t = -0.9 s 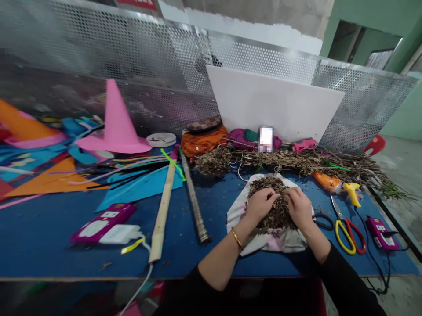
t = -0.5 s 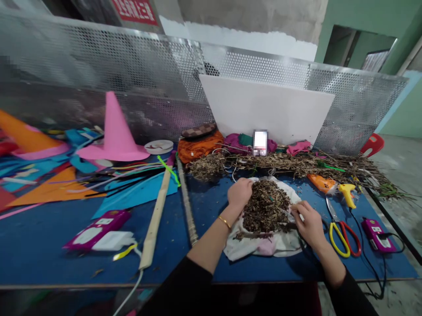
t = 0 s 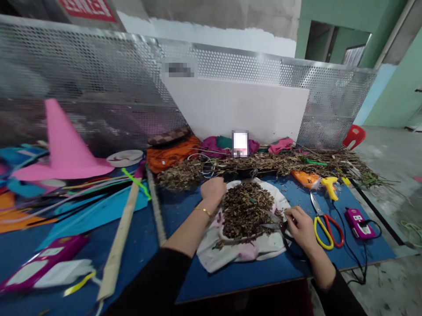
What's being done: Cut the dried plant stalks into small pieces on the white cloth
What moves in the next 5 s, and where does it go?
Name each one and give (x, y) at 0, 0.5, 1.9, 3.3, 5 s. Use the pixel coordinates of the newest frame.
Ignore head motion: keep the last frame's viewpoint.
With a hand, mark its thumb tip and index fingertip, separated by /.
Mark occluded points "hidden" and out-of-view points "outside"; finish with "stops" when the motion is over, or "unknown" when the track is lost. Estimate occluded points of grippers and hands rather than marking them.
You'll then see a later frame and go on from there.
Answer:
black-handled scissors: (286, 229) (290, 230) (286, 227) (285, 231) (284, 221)
left hand: (230, 183)/(227, 184) (249, 209)/(254, 201) (264, 217)/(267, 217) (275, 221)/(277, 212) (271, 222)/(276, 217)
right hand: (289, 217)/(284, 217) (306, 247)/(299, 240) (279, 226)/(278, 222) (295, 166)/(294, 163) (312, 152)/(315, 149)

